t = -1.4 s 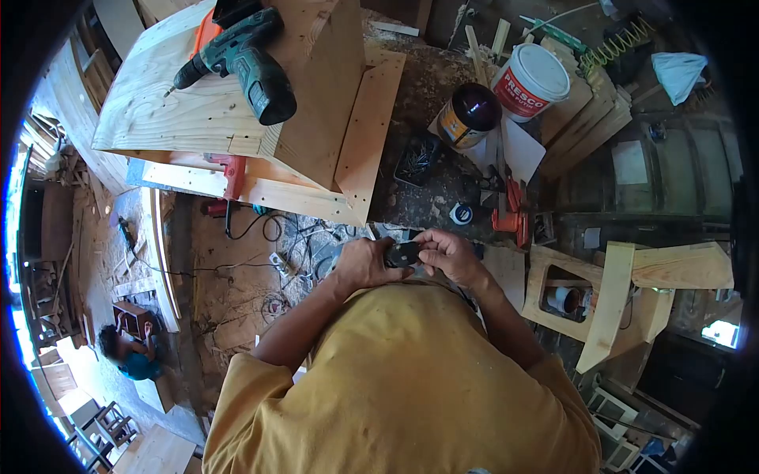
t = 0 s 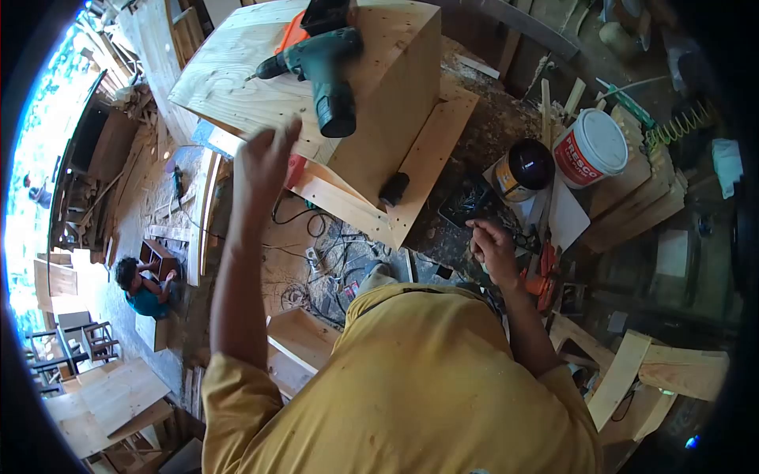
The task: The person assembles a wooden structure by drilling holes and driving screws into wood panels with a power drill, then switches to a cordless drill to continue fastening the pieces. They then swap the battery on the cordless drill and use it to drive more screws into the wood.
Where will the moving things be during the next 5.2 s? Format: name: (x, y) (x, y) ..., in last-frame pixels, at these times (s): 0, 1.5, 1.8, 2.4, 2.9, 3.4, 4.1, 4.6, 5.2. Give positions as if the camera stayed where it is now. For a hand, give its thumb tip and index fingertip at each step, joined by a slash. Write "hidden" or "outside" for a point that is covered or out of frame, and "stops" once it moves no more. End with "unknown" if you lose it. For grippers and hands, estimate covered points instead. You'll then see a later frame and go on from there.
teal cordless drill: (318, 65) (409, 110) (505, 175) (485, 116) (485, 161) (463, 189) (461, 225) (454, 239) (462, 237)
black drill battery: (337, 118) (439, 210) (501, 257) (496, 265) (486, 223) (507, 240) (467, 272) (456, 287) (464, 283)
left hand: (304, 127)/(303, 151) (423, 142)/(439, 142) (518, 208)/(509, 206) (510, 156)/(508, 154) (478, 162)/(504, 182) (464, 207)/(474, 213) (448, 244)/(473, 245) (434, 255)/(454, 258) (451, 252)/(463, 259)
right hand: (476, 230)/(468, 228) (468, 249)/(465, 229) (496, 269)/(490, 243) (498, 287)/(496, 273) (484, 238)/(493, 230) (502, 257)/(503, 245) (479, 290)/(462, 288) (471, 311)/(460, 293) (497, 277)/(493, 253)

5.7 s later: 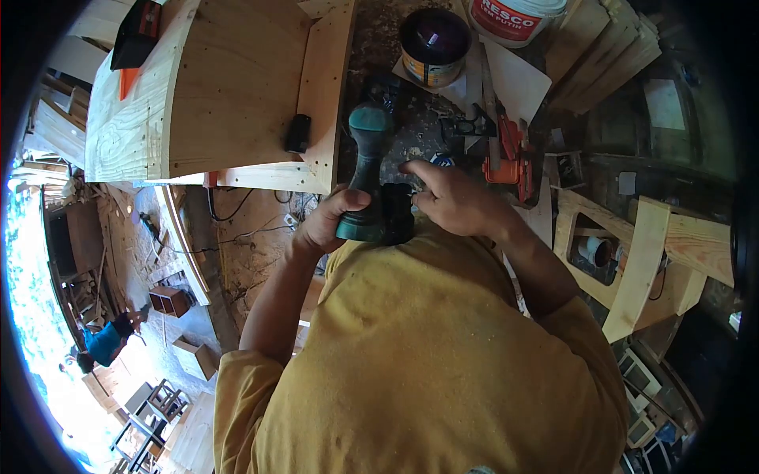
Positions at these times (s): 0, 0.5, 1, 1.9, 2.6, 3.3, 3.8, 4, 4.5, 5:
teal cordless drill: (368, 166) (375, 172) (346, 165) (281, 274) (237, 287) (186, 298) (180, 291) (177, 290) (174, 290) (171, 288)
black drill battery with yellowish marks: (298, 133) (298, 133) (298, 133) (298, 133) (300, 137) (266, 263) (271, 306) (261, 308) (253, 291) (248, 292)
black drill battery: (397, 213) (399, 214) (399, 188) (433, 132) stops
left hand: (360, 196)/(384, 195) (369, 199)/(392, 196) (345, 191)/(377, 187) (283, 294)/(307, 290) (244, 303)/(262, 296) (192, 300)/(204, 282) (184, 292)/(197, 274) (183, 292)/(199, 269) stops
right hand: (416, 192)/(404, 164) (404, 198)/(395, 180) (404, 177)/(410, 169) (429, 115)/(448, 107) (281, 148)/(289, 121) (262, 244)/(241, 281) (283, 335)/(244, 296) (264, 341)/(237, 296) (237, 301)/(240, 286) (233, 309)/(237, 292)

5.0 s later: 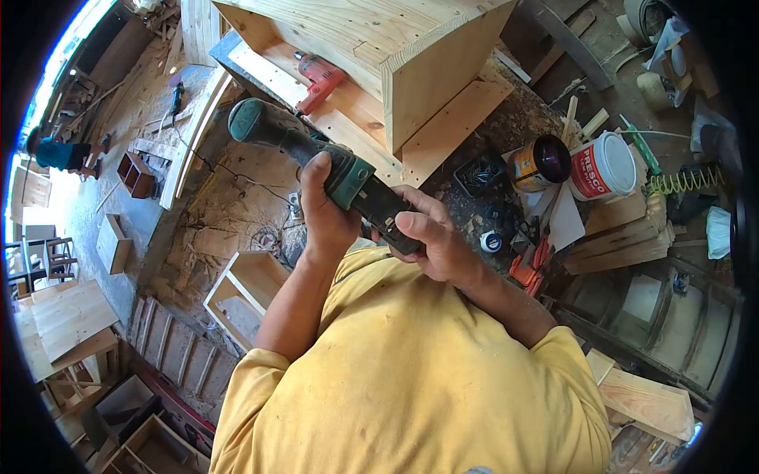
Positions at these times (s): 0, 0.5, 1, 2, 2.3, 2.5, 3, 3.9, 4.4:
teal cordless drill: (294, 142) (298, 137) (309, 137) (308, 131) (312, 138) (319, 147) (319, 150) (335, 143) (336, 141)
black drill battery with yellowish marks: (389, 214) (383, 212) (380, 216) (390, 210) (400, 192) (400, 190) (416, 192) (450, 209) (421, 217)
left hand: (315, 156)/(344, 151) (308, 151)/(340, 148) (300, 146)/(348, 145) (308, 139)/(340, 145) (328, 131)/(355, 137) (336, 137)/(358, 143) (340, 140)/(351, 148) (356, 138)/(366, 148) (359, 148)/(379, 157)
right hand: (401, 215)/(377, 207) (393, 211)/(377, 214) (390, 208)/(369, 219) (409, 191)/(387, 195) (427, 165)/(396, 182) (423, 167)/(397, 181) (425, 189)/(405, 181) (482, 199)/(426, 191) (433, 191)/(405, 195)

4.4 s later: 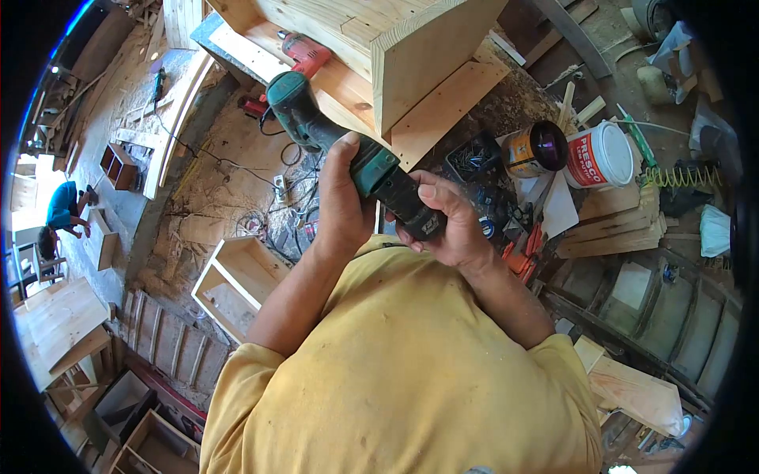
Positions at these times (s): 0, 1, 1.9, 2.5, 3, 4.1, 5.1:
teal cordless drill: (320, 128) (403, 170) (506, 222) (479, 241) (476, 248) (457, 214) (443, 174)
black drill battery with yellowish marks: (415, 211) (417, 260) (478, 282) (478, 290) (478, 291) hidden (466, 222)
left hand: (346, 136)/(368, 145) (422, 221)/(406, 205) (374, 198)/(381, 195) (350, 229)/(352, 230) (355, 207)/(358, 207) (408, 170)/(412, 173) (406, 168)/(399, 167)
right hand: (429, 184)/(398, 188) (425, 192)/(398, 158) (510, 239)/(493, 209) (466, 263)/(464, 237) (463, 271)/(463, 251) (446, 234)/(448, 218) (435, 191)/(437, 180)

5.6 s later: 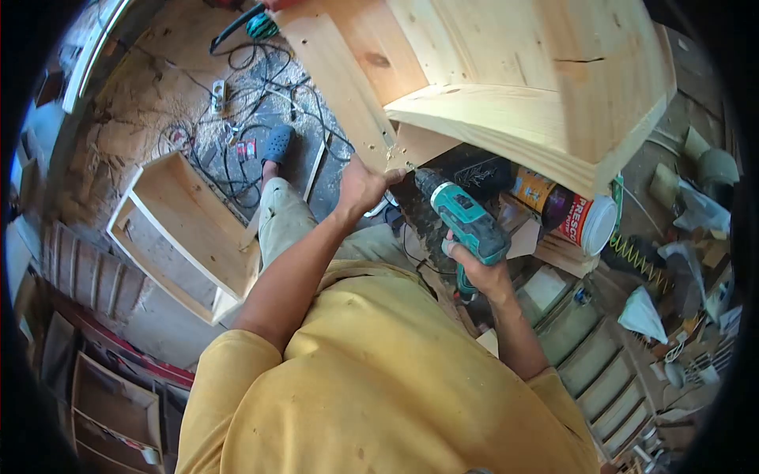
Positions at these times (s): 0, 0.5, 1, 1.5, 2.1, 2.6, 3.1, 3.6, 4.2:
teal cordless drill: (465, 225) (471, 219) (468, 225) (465, 226) (507, 249) (491, 323) (560, 344) (544, 333) (475, 255)
black drill battery with yellowish marks: (466, 293) (464, 298) (461, 297) (452, 299) (466, 324) (436, 376) (484, 348) (460, 349) (437, 316)
left hand: (401, 172)/(386, 155) (399, 191)/(385, 185) (462, 303)/(467, 299) (388, 180)/(363, 167) (400, 172)/(391, 156) (404, 174)/(389, 166) (471, 272)/(479, 277) (480, 288)/(489, 306) (401, 180)/(378, 161)
right hand: (450, 246)/(451, 231) (453, 244)/(449, 218) (452, 247)/(448, 223) (447, 249)/(444, 225) (486, 271)/(484, 240) (487, 341)/(477, 307) (560, 358)/(570, 314) (537, 349)/(538, 314) (455, 267)/(458, 244)

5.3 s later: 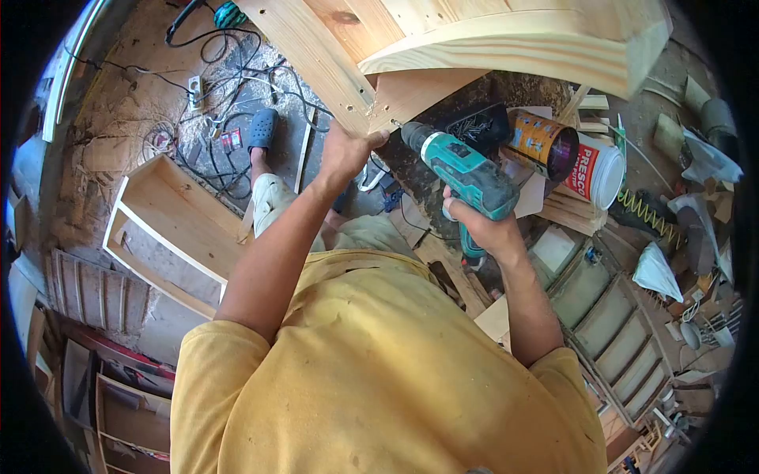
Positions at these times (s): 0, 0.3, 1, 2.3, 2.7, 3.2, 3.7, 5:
teal cordless drill: (465, 178) (463, 176) (458, 173) (456, 168) (479, 276) (484, 289) (496, 269) (481, 259)
left hand: (383, 135)/(368, 116) (382, 137)/(367, 116) (379, 144)/(360, 127) (420, 173)/(425, 122) (459, 151)/(463, 142) (489, 163)/(491, 152) unknown
right hand: (450, 202)/(446, 184) (448, 199)/(445, 185) (445, 196)/(446, 170) (454, 198)/(454, 173) (461, 296)/(469, 277) (473, 309)/(478, 294) (482, 289)/(493, 269) (466, 283)/(481, 260)

